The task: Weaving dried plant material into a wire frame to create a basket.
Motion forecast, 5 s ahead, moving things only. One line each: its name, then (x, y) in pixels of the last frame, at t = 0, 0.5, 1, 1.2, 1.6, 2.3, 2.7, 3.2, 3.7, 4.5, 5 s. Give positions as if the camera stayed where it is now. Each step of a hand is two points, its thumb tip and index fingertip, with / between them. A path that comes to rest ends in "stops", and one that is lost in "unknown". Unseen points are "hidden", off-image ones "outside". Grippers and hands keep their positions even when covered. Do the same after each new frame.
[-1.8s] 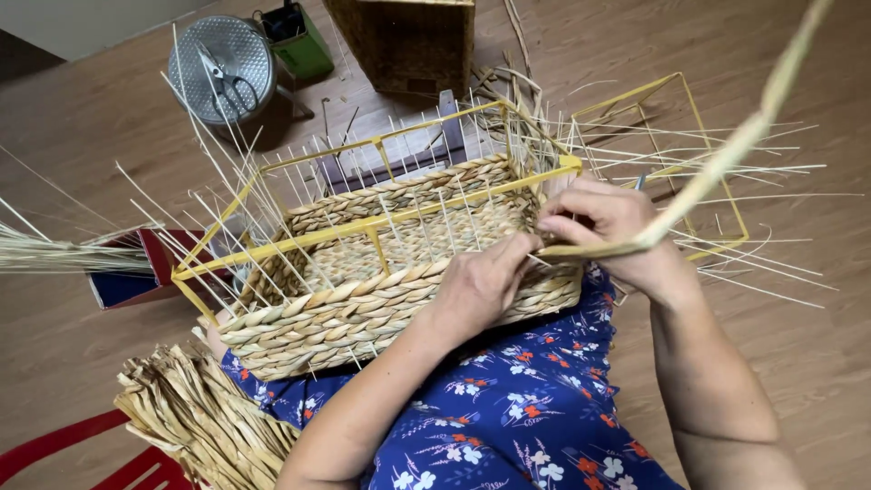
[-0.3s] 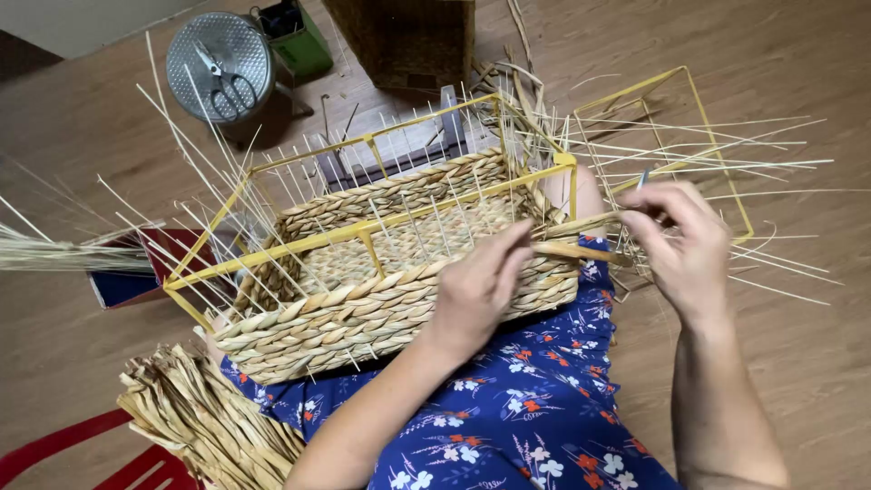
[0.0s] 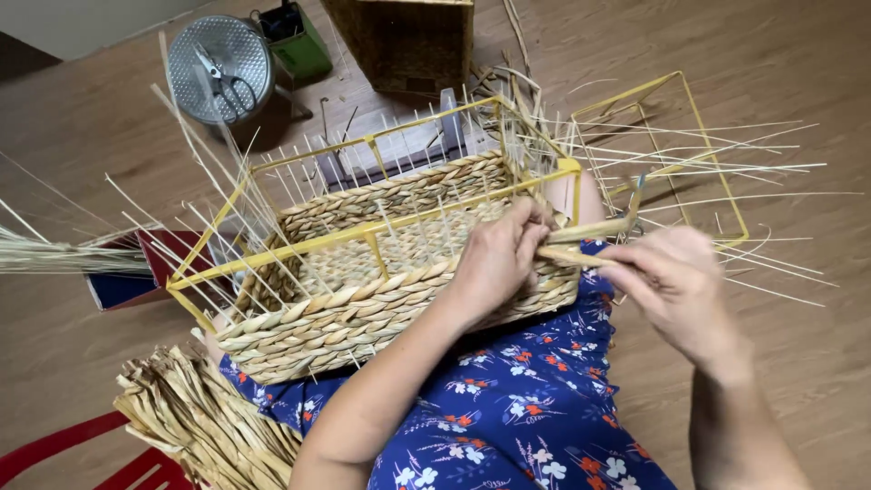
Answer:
partly woven basket with yellow wire frame: (388, 252) (384, 257) (385, 260) (386, 256) (385, 260) (388, 255) (383, 258) (383, 256) (369, 254) (456, 322) (373, 482)
long tan dried plant strand: (578, 257) (577, 200) (590, 150) (555, 187) (595, 219) (609, 212) (616, 213) (618, 198) (624, 168) (466, 470) outside
long pale dried plant strand: (599, 229) (589, 241) (581, 253) (580, 249) (583, 251) (586, 246) (588, 253) hidden hidden outside outside
left hand: (545, 229)/(545, 226) (560, 256)/(548, 249) (560, 231)/(552, 233) (555, 228)/(553, 225) (540, 235)/(538, 221) (544, 250)/(563, 226) (545, 239)/(564, 222) (582, 231)/(568, 204) (514, 184)/(496, 176) (275, 489)/(247, 478) outside
right hand: (598, 267)/(602, 252) (574, 223)/(581, 208) (579, 214)/(576, 180) (593, 204)/(587, 194) (613, 199)/(606, 199) (657, 190)/(652, 190) (620, 243)/(605, 238) (567, 211)/(562, 197) (593, 227)/(587, 204) (626, 321)/(601, 285) (567, 440)/(560, 420)

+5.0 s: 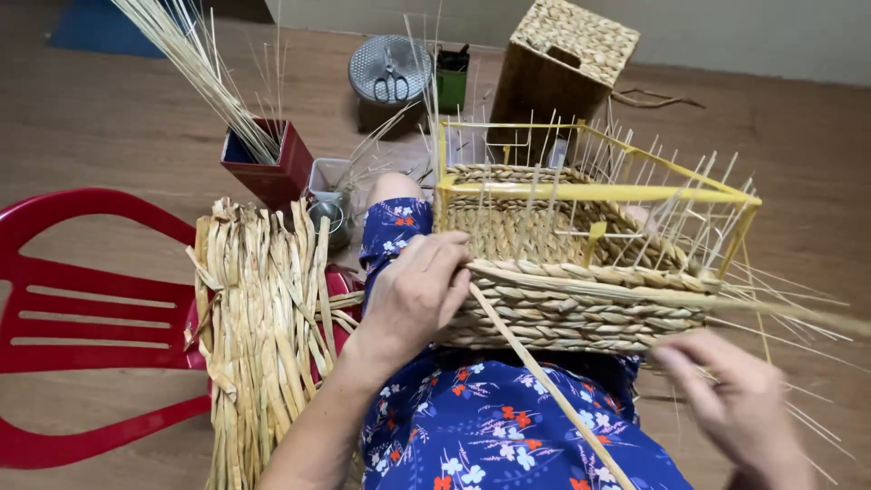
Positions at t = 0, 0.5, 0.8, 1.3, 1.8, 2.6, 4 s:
partly woven basket with yellow wire frame: (578, 248) (569, 249) (565, 237) (553, 236) (549, 235) (563, 240) (576, 230)
long tan dried plant strand: (640, 293) (632, 266) (630, 228) (589, 313) (565, 291) hidden (602, 260)
long pale dried plant strand: (544, 381) (533, 386) (529, 382) (517, 377) (508, 371) (539, 231) (637, 207)
left hand: (464, 267)/(462, 253) (451, 276)/(452, 261) (461, 260)/(459, 252) (454, 261)/(467, 250) (447, 249)/(451, 240) (462, 257)/(464, 247) (510, 256)/(503, 248)
right hand: (655, 355)/(652, 341) (489, 254)/(484, 240) (504, 314)/(496, 293) (617, 337)/(642, 315) (628, 332)/(630, 287) (495, 283)/(487, 272) (567, 293)/(571, 273)

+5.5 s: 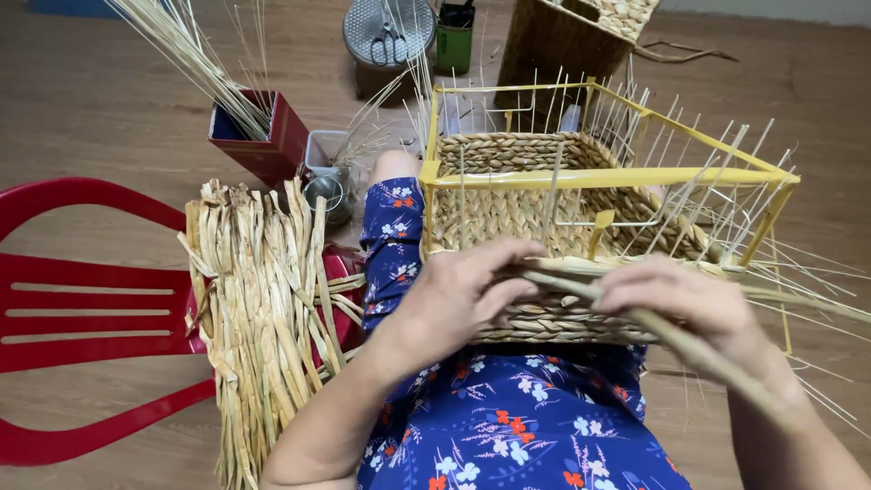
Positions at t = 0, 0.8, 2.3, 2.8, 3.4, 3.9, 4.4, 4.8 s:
partly woven basket with yellow wire frame: (582, 226) (576, 224) (548, 228) (548, 228) (548, 228) (571, 221) stops
long tan dried plant strand: (653, 324) (576, 285) (530, 281) (530, 281) (530, 281) (599, 300) (576, 283) (738, 322)
long pale dried plant strand: (762, 293) (657, 254) (618, 274) (618, 274) (618, 274) (618, 274) (685, 280) (681, 271)
long brownish dried plant strand: hidden hidden (308, 246) (310, 264) (538, 316) hidden hidden hidden
left hand: (528, 283)/(537, 242) (534, 248)/(533, 237) (330, 273)/(308, 265) (313, 281)/(309, 281) (451, 346)/(455, 328) (525, 263)/(528, 232) (524, 270)/(528, 256) (521, 286)/(533, 272)
right hand: (612, 324)/(589, 310) (594, 273)/(597, 246) (505, 387)/(513, 375) unknown

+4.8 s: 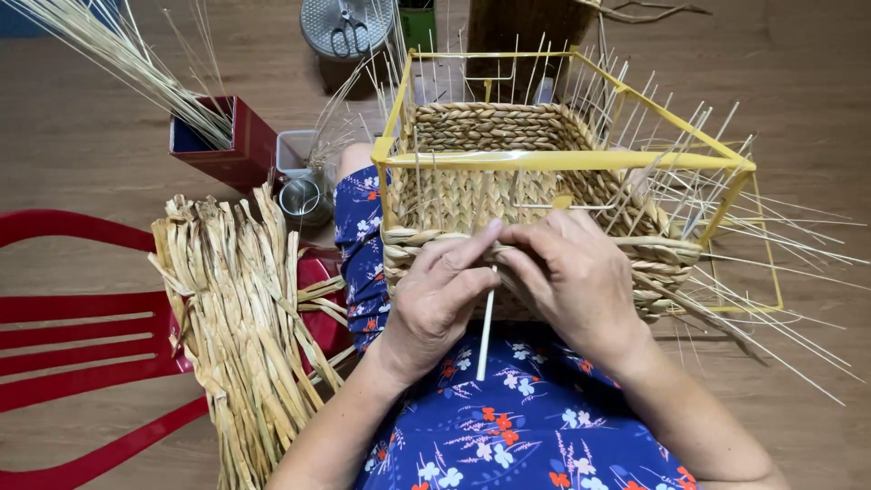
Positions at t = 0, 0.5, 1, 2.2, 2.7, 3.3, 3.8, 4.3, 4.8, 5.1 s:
long tan dried plant strand: (694, 310) (525, 281) (672, 189) (666, 251) hidden hidden (572, 287) (582, 285) (580, 275) (597, 307)
long pale dried plant strand: (653, 245) (621, 252) hidden (539, 279) (583, 241) (573, 290) (564, 330) (569, 330) (583, 326) (580, 328)
long brownish dried plant strand: hidden (662, 440) hidden hidden (600, 237) (664, 154) (558, 182) (492, 365) (444, 371) (456, 351)
left hand: (485, 282)/(493, 268) (500, 239)/(496, 218) (510, 246)/(505, 233) (512, 267)/(506, 240) (549, 260)/(544, 246) (544, 279)/(530, 238) (546, 238)/(548, 225) (548, 235)/(554, 218) (550, 251)/(557, 215) (551, 234)/(545, 220)
right hand: (503, 257)/(510, 228) (541, 299)/(552, 279) (557, 268)/(550, 248) (582, 294)/(598, 280) (616, 245)/(626, 230) (549, 269)/(543, 234) (577, 235)/(571, 211) (574, 231)/(574, 212) (588, 220)/(596, 220) (623, 221)/(631, 220)

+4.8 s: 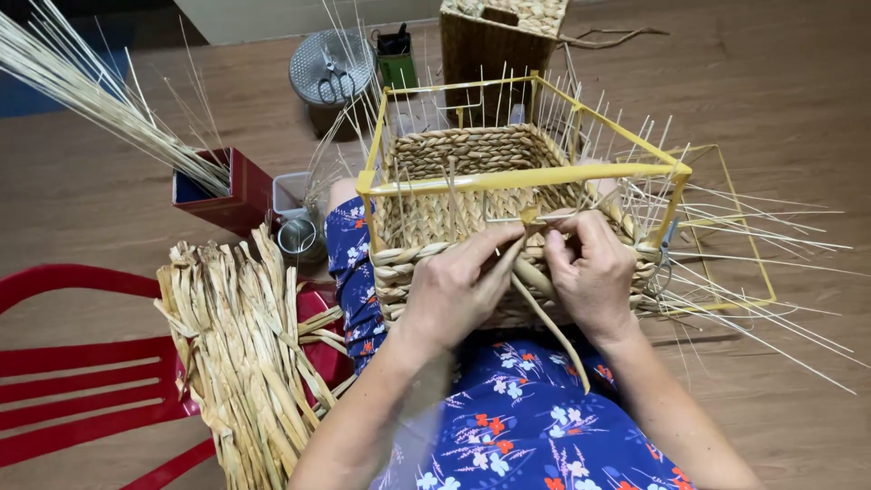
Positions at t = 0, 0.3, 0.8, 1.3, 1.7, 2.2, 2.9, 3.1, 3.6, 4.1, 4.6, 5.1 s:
partly woven basket with yellow wire frame: (508, 215) (504, 216) (503, 211) (503, 211) (501, 210) (499, 209) (495, 220) stops
long tan dried plant strand: (538, 282) (561, 310) (569, 312) (570, 319) (568, 318) (566, 324) (566, 324) (566, 324) (542, 324) (585, 235) (700, 297) (698, 196)
long brownish dried plant strand: (429, 388) (441, 368) (428, 298) (461, 261) (526, 231) (571, 239) (673, 263) (689, 248) (680, 236) (772, 250) (669, 287) (589, 316)
left hand: (514, 263)/(516, 229) (515, 247)/(509, 234) (512, 251)/(506, 227) (496, 244)/(497, 230) (488, 244)/(492, 225) (389, 249)/(354, 222) (363, 239)/(378, 236) (353, 242)/(341, 222) (513, 270)/(527, 227) (522, 252)/(533, 232) (511, 244)/(525, 232) (528, 235)/(533, 229)
right hand: (551, 231)/(559, 230) (586, 228)/(593, 226) (589, 215)/(594, 213) (611, 230)/(607, 231) (607, 248)/(603, 235) (647, 261)/(640, 251) (805, 254)/(783, 251) (832, 265)/(796, 271) (528, 286)/(533, 269) (606, 280)/(599, 250) (553, 244)/(551, 224) (574, 261)/(582, 237)

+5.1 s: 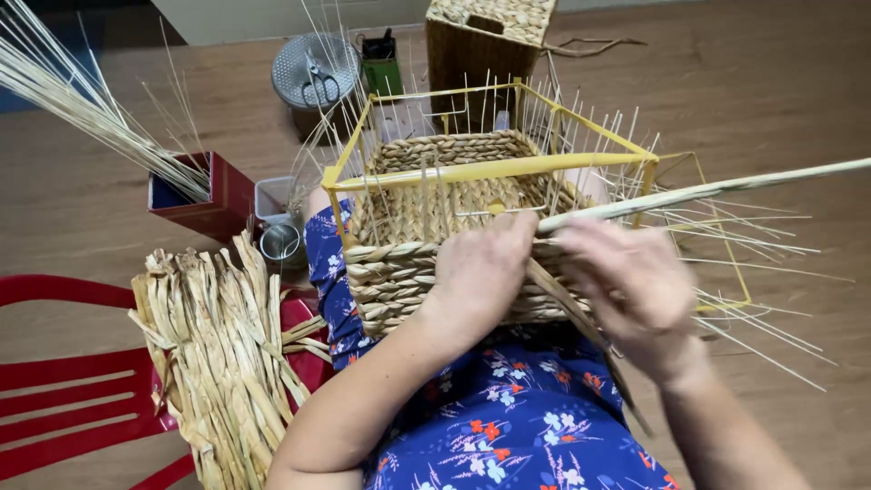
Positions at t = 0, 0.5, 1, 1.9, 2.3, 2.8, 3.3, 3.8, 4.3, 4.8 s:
long tan dried plant strand: (680, 195) (677, 262) (582, 238) (671, 237) (748, 237) (744, 229) hidden hidden hidden hidden
long brownish dried plant strand: (578, 316) (585, 312) (581, 311) (570, 302) (589, 245) (676, 171) (593, 239) (631, 229) hidden hidden
left hand: (516, 236)/(521, 230) (544, 242)/(547, 221) (541, 248)/(542, 231) (524, 231)/(531, 216) (545, 246)/(542, 230) (520, 240)/(521, 228) (549, 241)/(556, 224) (528, 246)/(529, 218) (577, 258)/(564, 233) (548, 245)/(548, 231)
right hand: (561, 262)/(568, 238) (582, 254)/(603, 232) (586, 245)/(595, 235) (601, 266)/(611, 258) (592, 260)/(591, 245) (559, 236)/(556, 223) (617, 243)/(632, 221) (589, 278)/(613, 244) (603, 257)/(609, 244) (594, 241)/(592, 226)

